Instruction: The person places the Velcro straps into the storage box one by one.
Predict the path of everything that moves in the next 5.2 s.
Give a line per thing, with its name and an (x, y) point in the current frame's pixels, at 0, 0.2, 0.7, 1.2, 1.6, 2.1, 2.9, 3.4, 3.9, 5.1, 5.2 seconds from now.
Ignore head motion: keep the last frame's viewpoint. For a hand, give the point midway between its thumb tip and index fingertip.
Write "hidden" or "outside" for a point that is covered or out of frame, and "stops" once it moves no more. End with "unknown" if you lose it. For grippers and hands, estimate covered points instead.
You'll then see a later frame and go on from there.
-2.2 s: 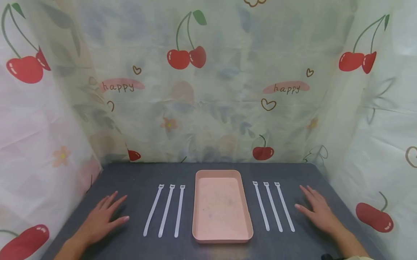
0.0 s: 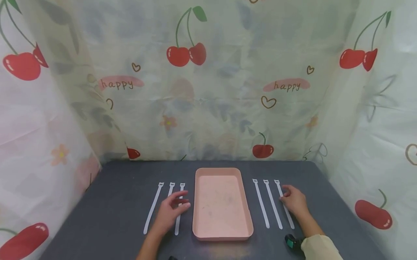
white Velcro strap: (285, 204) (284, 205) (285, 204) (284, 205) (286, 206) (284, 204) (270, 192) (254, 186) (239, 188) (218, 196) (218, 197)
left hand: (190, 195) (193, 196) (196, 199) (197, 204) stops
right hand: (281, 191) (281, 191) (281, 191) (278, 193) (279, 195) (277, 190) (264, 176) (248, 171) (233, 172) (218, 183) (217, 184)

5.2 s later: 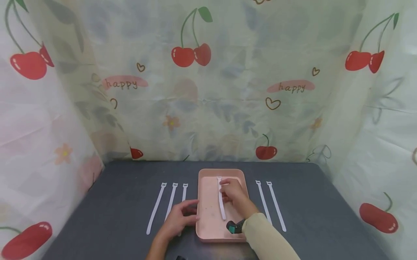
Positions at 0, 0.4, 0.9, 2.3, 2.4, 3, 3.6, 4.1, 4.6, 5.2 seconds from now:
white Velcro strap: (221, 199) (220, 201) (221, 202) (206, 203) (206, 203) (202, 204) stops
right hand: (220, 185) (219, 186) (219, 187) (206, 189) (205, 189) (202, 188) (208, 181) (215, 172) (230, 168) (251, 174)

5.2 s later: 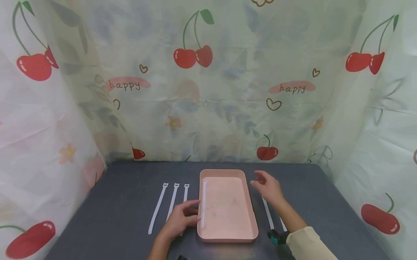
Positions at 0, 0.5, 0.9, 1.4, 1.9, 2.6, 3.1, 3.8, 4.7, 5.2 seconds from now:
white Velcro strap: (278, 207) (278, 207) (278, 207) (278, 206) (278, 208) (278, 209) (281, 210) (273, 199) (248, 188) (233, 190)
right hand: (252, 175) (261, 183) (266, 187) (273, 190) (275, 193) (272, 192) (271, 194) (262, 178) (241, 168) (229, 172)

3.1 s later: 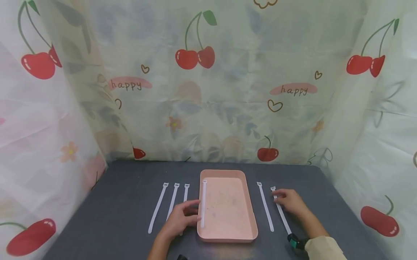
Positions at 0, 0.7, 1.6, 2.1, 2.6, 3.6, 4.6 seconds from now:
white Velcro strap: (281, 212) (273, 200) (248, 189) (233, 191) (226, 199) (219, 206) (215, 205)
right hand: (271, 195) (263, 179) (241, 169) (229, 173) (222, 179) (217, 187) (217, 189)

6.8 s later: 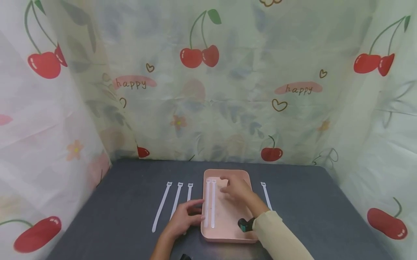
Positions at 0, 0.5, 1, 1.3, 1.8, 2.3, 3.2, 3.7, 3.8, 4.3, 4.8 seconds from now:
white Velcro strap: (270, 206) (270, 206) (270, 206) (270, 206) (270, 207) (271, 208) (267, 210) (267, 201) (265, 199) (252, 190) (249, 194)
right hand: (220, 181) (233, 178) (249, 179) (257, 185) (264, 192) (267, 193) (261, 194) (260, 183) (259, 180) (245, 170) (238, 172)

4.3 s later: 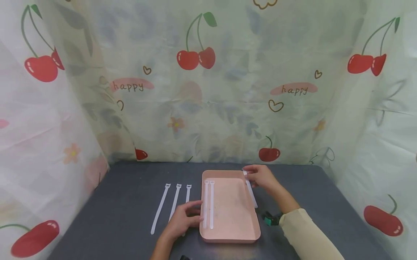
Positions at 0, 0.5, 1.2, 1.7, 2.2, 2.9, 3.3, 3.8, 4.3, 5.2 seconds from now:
white Velcro strap: (250, 190) (247, 195) (233, 193) (229, 199) (228, 204) (226, 203) (223, 203) (220, 204) stops
right hand: (243, 171) (236, 173) (229, 173) (226, 182) (225, 185) (225, 188) (222, 189) (218, 189) (218, 190) (227, 178)

